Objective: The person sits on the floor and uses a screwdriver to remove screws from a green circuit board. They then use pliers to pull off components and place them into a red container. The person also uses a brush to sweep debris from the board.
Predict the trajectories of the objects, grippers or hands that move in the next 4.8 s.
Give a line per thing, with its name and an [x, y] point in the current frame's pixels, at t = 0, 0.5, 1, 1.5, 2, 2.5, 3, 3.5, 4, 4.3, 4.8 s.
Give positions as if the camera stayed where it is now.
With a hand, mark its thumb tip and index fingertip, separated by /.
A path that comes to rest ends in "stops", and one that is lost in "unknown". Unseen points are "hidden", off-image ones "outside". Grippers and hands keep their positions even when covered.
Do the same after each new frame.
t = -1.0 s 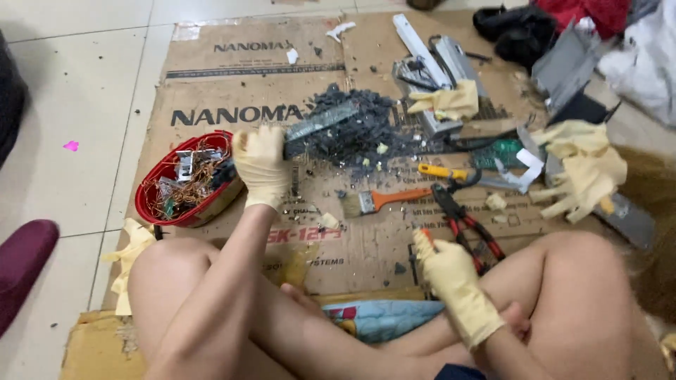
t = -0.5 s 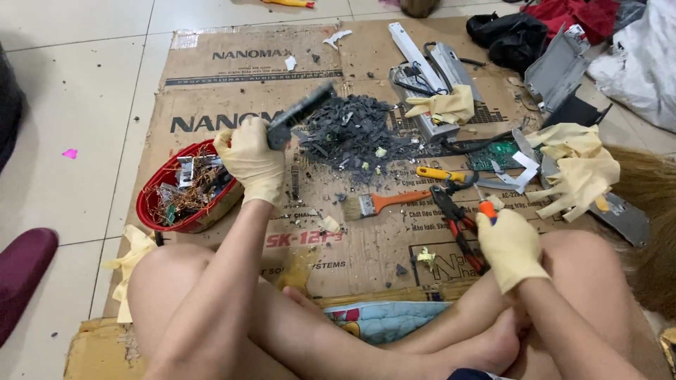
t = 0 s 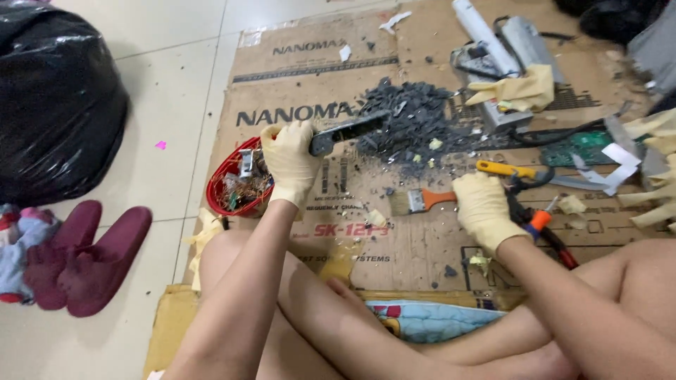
long dark circuit board: [346, 132] [347, 127] [329, 127] [334, 138] [339, 146] [348, 152] [355, 155] [366, 160] [388, 155] [388, 160] [386, 171]
orange-handled paintbrush: [433, 197] [436, 166] [384, 214] [369, 185] [352, 182] [368, 215] [392, 211] [416, 210] [450, 155] [470, 247] [486, 246]
left hand: [319, 137]/[316, 135] [320, 127]/[311, 130] [304, 145]/[295, 142] [311, 154]/[298, 147] [324, 163]/[302, 153] [320, 162]/[311, 155] [326, 168]/[317, 159] [341, 174]/[329, 162] [351, 162]/[347, 157] [351, 165]/[345, 160] [353, 182]/[345, 173]
right hand: [466, 196]/[463, 196] [459, 192]/[459, 181] [398, 215]/[406, 210] [378, 187]/[378, 181] [358, 183]/[359, 188] [376, 216]/[377, 210] [405, 212]/[402, 207] [432, 214]/[434, 204] [460, 165]/[467, 154] [494, 246]/[484, 239] [509, 244]/[502, 239]

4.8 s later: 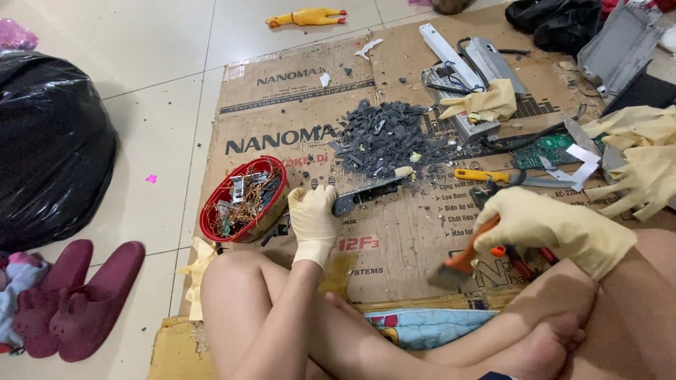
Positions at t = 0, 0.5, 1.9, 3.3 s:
long dark circuit board: [370, 192] [389, 202] [387, 204] [380, 202]
orange-handled paintbrush: [467, 254] [474, 220] [436, 182] [511, 234]
left hand: [339, 205]/[331, 196] [365, 218]/[352, 207] [360, 221]/[350, 214] [347, 216]/[345, 209]
right hand: [487, 251]/[481, 247] [478, 213]/[494, 216] [460, 175]/[460, 182] [520, 223]/[534, 228]

